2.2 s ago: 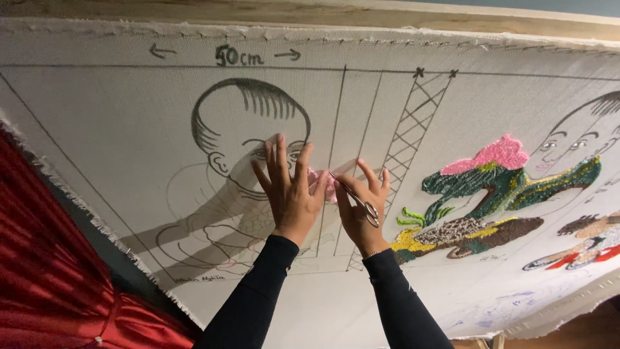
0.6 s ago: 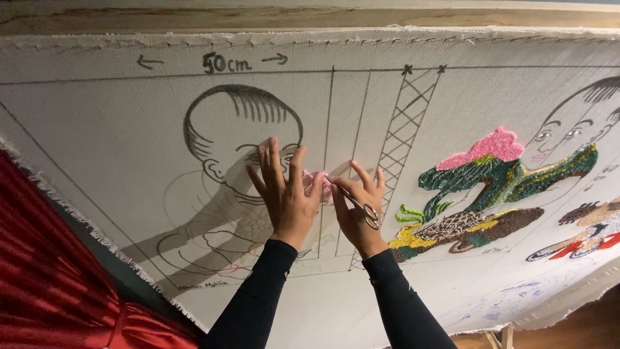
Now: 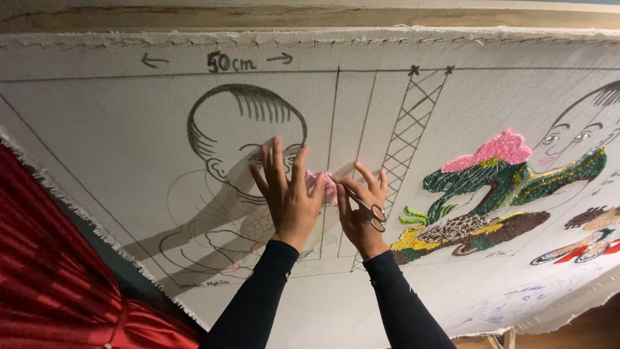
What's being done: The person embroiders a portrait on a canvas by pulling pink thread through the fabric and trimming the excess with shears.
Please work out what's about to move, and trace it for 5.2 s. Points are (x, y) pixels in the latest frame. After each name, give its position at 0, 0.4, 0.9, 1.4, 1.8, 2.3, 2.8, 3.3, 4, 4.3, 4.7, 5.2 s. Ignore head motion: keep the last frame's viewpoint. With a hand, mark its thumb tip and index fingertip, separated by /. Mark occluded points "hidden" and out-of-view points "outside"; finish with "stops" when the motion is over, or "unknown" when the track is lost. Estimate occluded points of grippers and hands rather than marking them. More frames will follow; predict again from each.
left hand: (325, 176)/(304, 146) (324, 176)/(305, 147) (325, 176)/(305, 147) (324, 176)/(306, 147) (325, 177)/(304, 147) (325, 176)/(305, 147) (324, 175)/(305, 147) (322, 176)/(304, 147) (322, 178)/(304, 149) (322, 179)/(303, 149) (323, 180)/(303, 150) (323, 187)/(310, 169)

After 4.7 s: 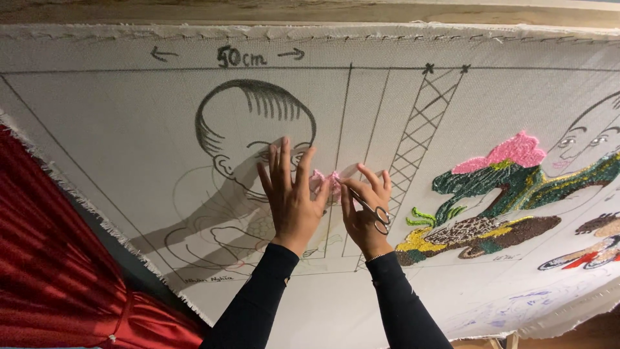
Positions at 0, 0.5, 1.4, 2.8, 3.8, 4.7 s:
small metal scissors: (366, 206) (368, 209) (361, 210) (366, 188) (362, 195) (344, 224)
left hand: (330, 180)/(311, 149) (329, 187)/(317, 169) (325, 210)/(322, 204) (320, 184)/(312, 177) (322, 201)/(315, 185) (338, 209)/(337, 209)
right hand: (343, 187)/(342, 182) (343, 193)/(342, 190) (375, 226)/(375, 208) (383, 206)/(378, 183) (381, 212)/(377, 204) (348, 210)/(343, 191)

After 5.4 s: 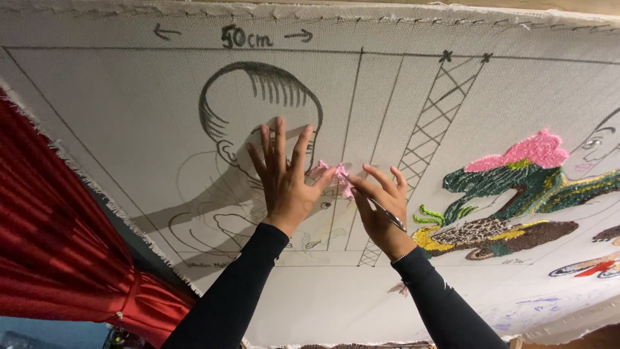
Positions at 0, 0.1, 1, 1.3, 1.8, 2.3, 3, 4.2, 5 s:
small metal scissors: (377, 205) (377, 205) (373, 197) stops
right hand: (355, 190)/(353, 179) (355, 189)/(354, 179) (353, 183)/(351, 174) (353, 184)/(354, 179) (349, 176)/(347, 170) stops

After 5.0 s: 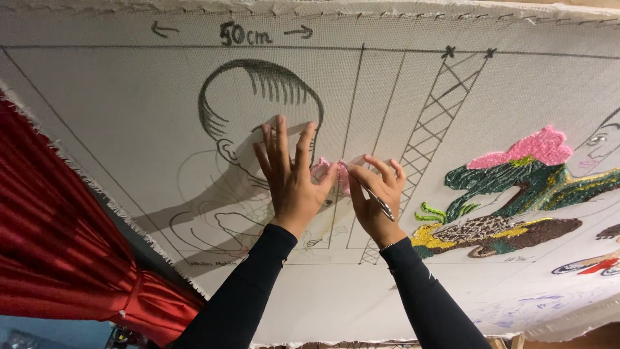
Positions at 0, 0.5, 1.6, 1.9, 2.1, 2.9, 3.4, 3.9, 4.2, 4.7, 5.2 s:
small metal scissors: (372, 195) (375, 198) (369, 202) (368, 205) (369, 209) (360, 206) (363, 210) (365, 209) (362, 208) stops
left hand: (336, 164)/(311, 124) (335, 167)/(310, 125) (329, 183)/(310, 127) (330, 183)/(311, 126) (330, 181)/(311, 126) (329, 174)/(312, 133) stops
right hand: (353, 176)/(352, 172) (355, 181)/(353, 176) (348, 185)/(346, 181) (349, 191)/(348, 187) (347, 190)/(346, 185) (341, 185)/(340, 179) (345, 189)/(343, 184) (346, 189)/(345, 186) (343, 187)/(342, 182) (348, 189)/(345, 184) (342, 186)/(341, 181)

